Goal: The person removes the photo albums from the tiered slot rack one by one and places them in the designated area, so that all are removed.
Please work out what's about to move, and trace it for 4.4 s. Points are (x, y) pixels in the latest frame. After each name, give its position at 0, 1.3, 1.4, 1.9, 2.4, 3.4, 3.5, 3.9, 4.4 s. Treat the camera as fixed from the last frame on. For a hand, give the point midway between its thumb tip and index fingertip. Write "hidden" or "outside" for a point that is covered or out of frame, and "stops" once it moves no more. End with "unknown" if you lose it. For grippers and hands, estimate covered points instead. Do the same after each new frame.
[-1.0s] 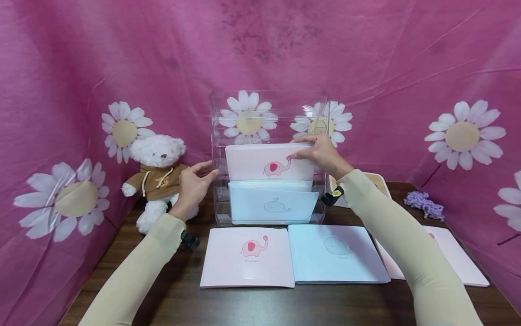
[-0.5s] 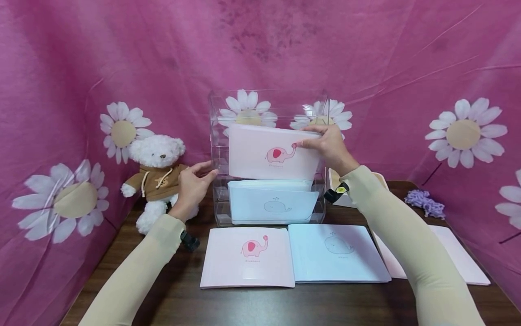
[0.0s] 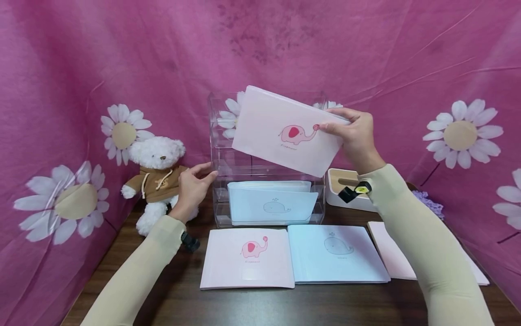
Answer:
pink elephant photo album: (288, 131) (294, 307) (295, 312) (296, 321) (292, 316) stops
right hand: (327, 117) (318, 285) (317, 290) (317, 305) (315, 299) (322, 286) (327, 276) (364, 215) (376, 161)

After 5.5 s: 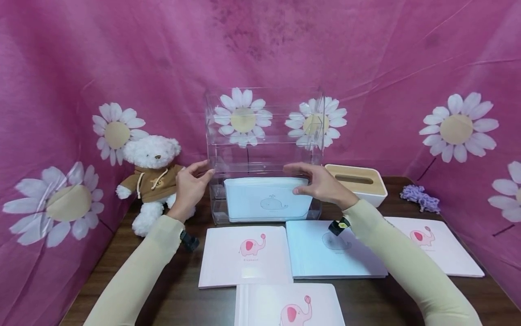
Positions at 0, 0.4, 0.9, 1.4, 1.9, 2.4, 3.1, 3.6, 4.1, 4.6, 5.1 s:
blue whale photo album: (269, 201) (268, 202) (267, 202) (267, 202) (269, 200) (273, 193) (306, 175) (362, 187) (412, 221) (412, 275) (406, 301)
right hand: (292, 181) (290, 189) (291, 190) (291, 188) (293, 185) (300, 178) (345, 160) (415, 174) (466, 207) (462, 252) (430, 271)

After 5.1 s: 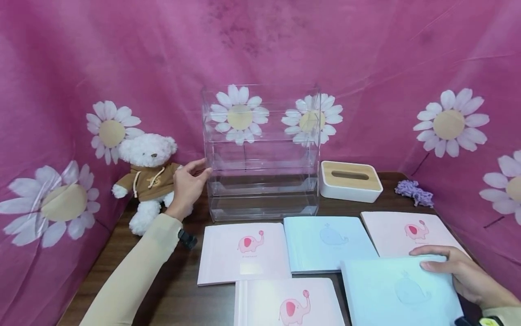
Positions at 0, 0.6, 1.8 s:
right hand: (425, 263) (411, 271) (411, 272)

